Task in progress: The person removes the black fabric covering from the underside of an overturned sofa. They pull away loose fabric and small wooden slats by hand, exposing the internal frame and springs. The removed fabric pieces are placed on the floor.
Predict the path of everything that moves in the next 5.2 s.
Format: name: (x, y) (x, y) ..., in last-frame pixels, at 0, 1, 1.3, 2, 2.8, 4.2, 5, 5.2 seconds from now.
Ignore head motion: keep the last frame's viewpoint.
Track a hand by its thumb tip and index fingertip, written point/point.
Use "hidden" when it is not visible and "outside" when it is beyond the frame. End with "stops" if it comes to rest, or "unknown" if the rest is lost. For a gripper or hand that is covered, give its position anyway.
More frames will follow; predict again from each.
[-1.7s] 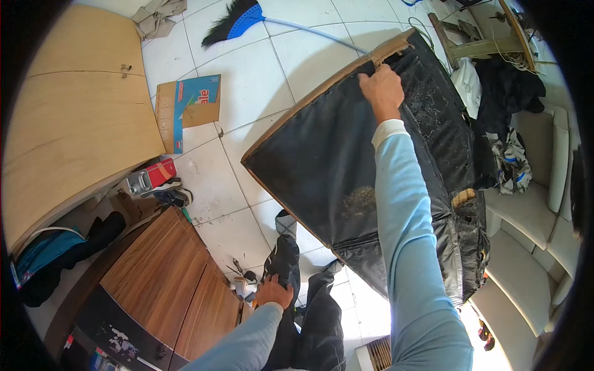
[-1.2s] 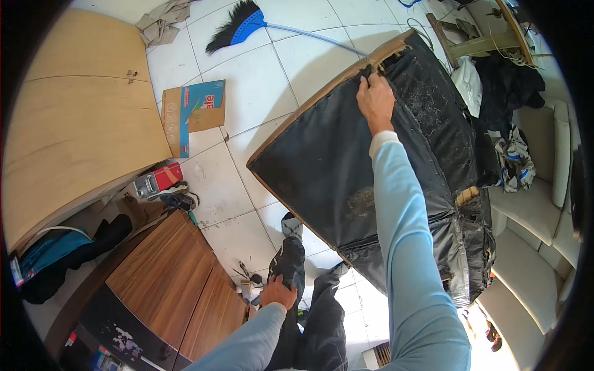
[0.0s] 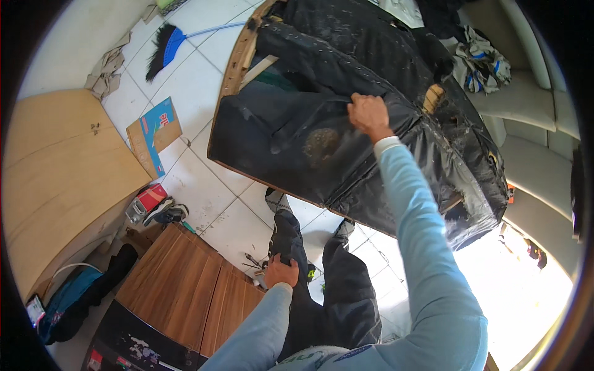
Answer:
black fabric panel with a brown stain: (306, 144) (305, 158) (295, 161) (293, 153) (369, 196) (353, 187) (353, 187) (348, 199)
right hand: (348, 107)/(354, 103) (353, 146)/(360, 151) (320, 199)/(329, 196) (212, 136)/(236, 121) (377, 243)/(382, 240) (438, 116)/(432, 120) (375, 144)/(395, 145) (354, 166)/(362, 170)

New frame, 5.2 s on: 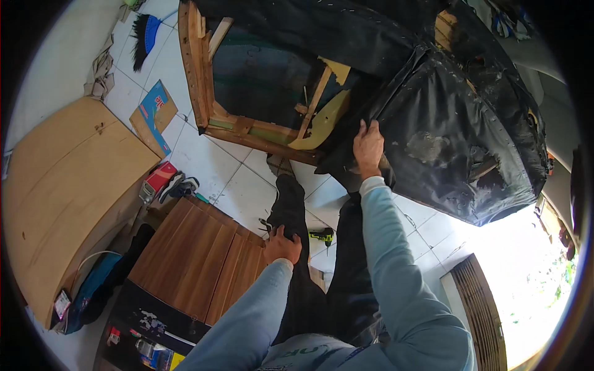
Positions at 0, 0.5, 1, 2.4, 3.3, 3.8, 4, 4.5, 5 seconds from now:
black fabric panel with a brown stain: (348, 162) (358, 176) (332, 184) (350, 185) stops
yellow foam scrap: (325, 121) (325, 121) (325, 121) (356, 69) (306, 88) (258, 41) (277, 7) (309, 10) (332, 49)
left hand: (294, 236)/(281, 225) (292, 238)/(280, 228) (294, 243)/(280, 233) (286, 233)/(275, 223) (235, 209)/(224, 200) (214, 209)/(211, 203) (213, 211)/(210, 205) (212, 206)/(210, 202) (217, 204)/(213, 200)
right hand: (357, 120)/(368, 125) (368, 131)/(374, 139) (326, 154)/(336, 136) (404, 55)/(392, 47) (297, 40)/(317, 52) (223, 21)/(224, 8) (231, 12)/(227, 9) (276, 7)/(279, 0) (281, 41)/(285, 2)

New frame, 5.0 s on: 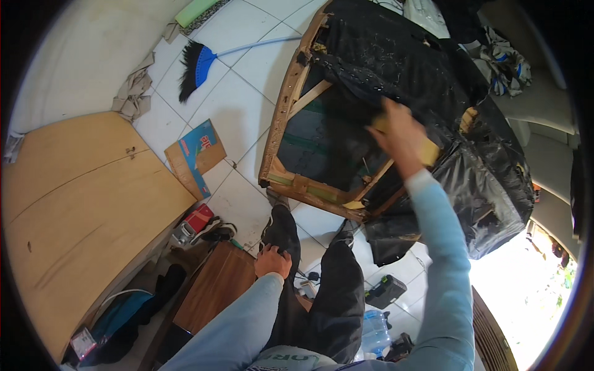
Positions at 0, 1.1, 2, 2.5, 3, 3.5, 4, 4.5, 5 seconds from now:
black fabric panel with a brown stain: (392, 239) (392, 239) (392, 239) (392, 239) (392, 239) (392, 239) (397, 233) (392, 248) (381, 248)
yellow foam scrap: (420, 148) (417, 203) (472, 133) (410, 272) (409, 229) (446, 192) (413, 232) (390, 251) (376, 251)
left hand: (284, 254)/(276, 249) (283, 253)/(276, 249) (283, 253)/(275, 249) (283, 256)/(275, 251) (283, 258)/(275, 253) (289, 255)/(279, 250) (305, 273)/(293, 264) (440, 155)/(447, 132) (450, 113)/(438, 90)
right hand: (378, 129)/(390, 101) (414, 173)/(425, 164) (494, 120)/(491, 118) (417, 255)/(421, 246) (413, 225)/(430, 215) (455, 170)/(470, 166) (408, 216)/(430, 208) (371, 235)/(385, 220) (365, 229)/(367, 224)

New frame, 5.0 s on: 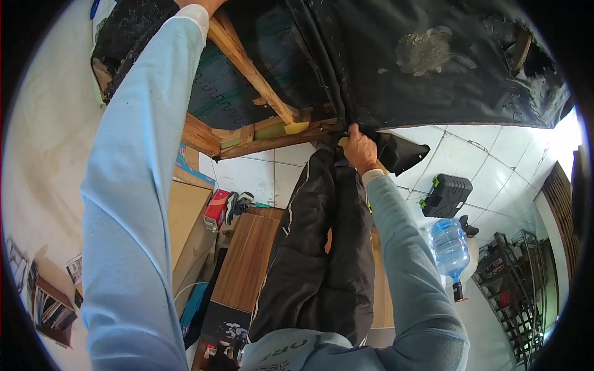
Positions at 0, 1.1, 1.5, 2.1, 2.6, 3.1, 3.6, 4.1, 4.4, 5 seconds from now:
black fabric panel with a brown stain: (394, 151) (456, 176) (465, 145) (400, 149) (398, 148) (391, 157) (496, 148) (510, 153) stops
yellow foam scrap: (377, 163) (516, 234) (516, 186) (364, 173) (383, 152) (427, 144) (468, 137) (501, 133) stops
black fabric panel with a gray stain and hole: (432, 51) (432, 51) (432, 51) (432, 51) (432, 51) (432, 51) (432, 51) (447, 46) (444, 47) (439, 43)
right hand: (348, 141)/(350, 131) (493, 206)/(498, 205) (485, 165)/(487, 155) (336, 148)/(342, 141) (341, 161)/(335, 158) (383, 184)/(388, 180) (515, 132)/(516, 116) (503, 5)/(495, 9) unknown

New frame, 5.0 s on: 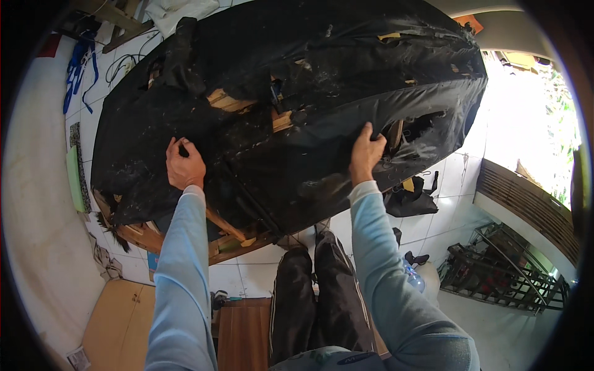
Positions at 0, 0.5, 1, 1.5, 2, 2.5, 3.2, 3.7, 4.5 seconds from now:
black fabric panel with a gray stain and hole: (329, 167) (331, 168) (334, 167) (343, 177) (339, 170) (325, 177) (381, 209) (353, 187) (360, 207)
left hand: (184, 138)/(183, 138) (188, 136)/(186, 136) (187, 138)/(185, 138) (186, 136)/(183, 135) (188, 134)/(185, 134) (189, 132)/(188, 133) (190, 131)/(187, 131) (185, 129)/(181, 131) (186, 125)/(179, 126)
right hand: (367, 122)/(378, 133) (379, 128)/(368, 134) (369, 109)/(359, 110) (390, 147)/(378, 145) (274, 160)/(282, 144) (253, 173)/(259, 157) (344, 265)/(351, 261) (269, 205)/(278, 183) (298, 246)/(301, 245)

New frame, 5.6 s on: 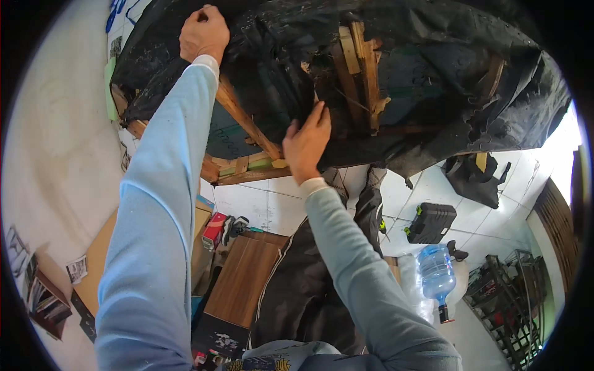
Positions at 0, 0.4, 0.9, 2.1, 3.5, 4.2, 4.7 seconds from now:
broken wooden slat: (312, 91) (302, 93) (298, 88) (300, 100) (310, 96) (312, 91) (309, 101)
left hand: (211, 6)/(207, 11) (204, 8)/(203, 12) (205, 9)/(204, 14) (198, 4)/(196, 8) (206, 3)/(206, 11) (205, 9)/(208, 15) (213, 12)/(214, 18)
right hand: (296, 119)/(316, 101) (290, 121)/(312, 107) (295, 94)/(303, 95) (327, 160)/(333, 151) (302, 124)/(315, 107) (309, 75)/(323, 62) (320, 17)/(317, 28)

